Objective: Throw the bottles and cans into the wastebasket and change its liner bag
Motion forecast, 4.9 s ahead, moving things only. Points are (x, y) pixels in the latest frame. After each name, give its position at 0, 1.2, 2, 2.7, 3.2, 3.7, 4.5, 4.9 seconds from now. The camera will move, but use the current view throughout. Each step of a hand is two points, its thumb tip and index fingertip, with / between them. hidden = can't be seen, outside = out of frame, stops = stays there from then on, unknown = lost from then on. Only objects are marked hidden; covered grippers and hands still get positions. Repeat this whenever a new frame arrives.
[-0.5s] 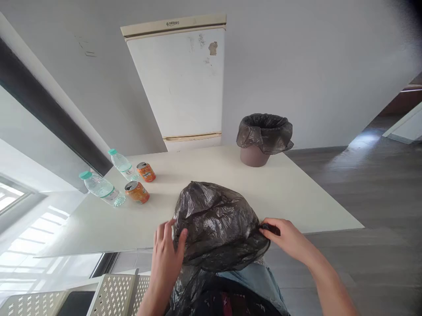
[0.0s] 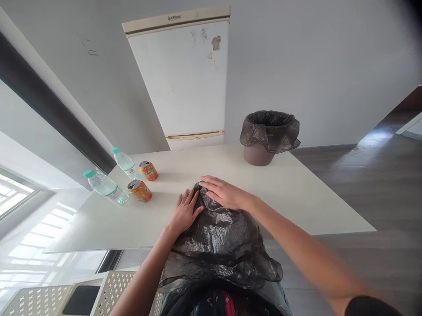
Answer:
loose black plastic bag: (221, 239) (217, 208) (217, 208) (217, 209) (219, 224) (210, 204) (209, 203) (214, 206)
left hand: (203, 207)/(199, 192) (186, 222)/(193, 210) (205, 182)/(201, 174) (199, 194)/(197, 193) (164, 263)/(187, 243) (172, 197)/(172, 190) (193, 227)/(195, 211) (186, 200)/(188, 195)
right hand: (207, 193)/(197, 184) (251, 198)/(249, 197) (225, 179)/(220, 173) (245, 183)/(241, 180) (269, 237)/(256, 233) (247, 194)/(248, 194) (241, 216)/(231, 208) (242, 196)/(239, 194)

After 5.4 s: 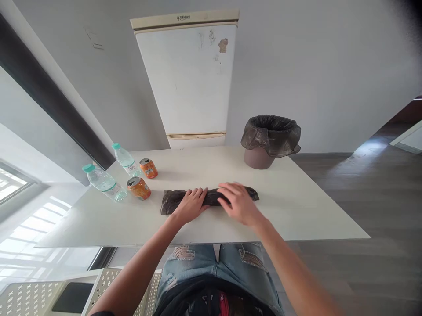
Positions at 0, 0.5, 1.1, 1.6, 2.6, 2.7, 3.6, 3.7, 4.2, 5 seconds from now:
loose black plastic bag: (210, 198) (212, 196) (202, 198) (202, 196) (210, 197) (215, 194) (206, 210) (206, 211) (206, 210) (213, 211)
left hand: (209, 205)/(208, 191) (191, 203)/(191, 202) (241, 209)/(233, 187) (235, 205)/(229, 188) (178, 205)/(173, 202) (180, 206)/(177, 206) (189, 198)/(195, 209) (183, 197)/(191, 207) (209, 211)/(204, 197) (200, 209)/(197, 196)
right hand: (219, 198)/(215, 191) (230, 195)/(228, 188) (239, 195)/(232, 185) (236, 198)/(231, 185) (242, 188)/(250, 192) (256, 180)/(254, 184) (212, 218)/(200, 197) (202, 223)/(198, 200) (209, 207)/(203, 194) (230, 196)/(226, 189)

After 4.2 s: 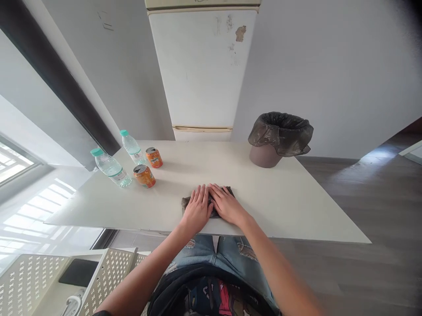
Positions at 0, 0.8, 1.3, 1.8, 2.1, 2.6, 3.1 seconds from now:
loose black plastic bag: (209, 203) (216, 204) (210, 202) (223, 196) (223, 209) (222, 217) (271, 193)
left hand: (212, 204)/(208, 190) (203, 201)/(201, 189) (201, 195)/(200, 196) (205, 192)/(203, 189) (214, 201)/(216, 195) (213, 201)/(213, 202) (214, 201)/(214, 195)
right hand: (212, 200)/(207, 187) (234, 191)/(230, 184) (230, 196)/(235, 194) (223, 194)/(222, 190) (222, 199)/(220, 193) (241, 217)/(225, 213) (277, 192)/(281, 190)

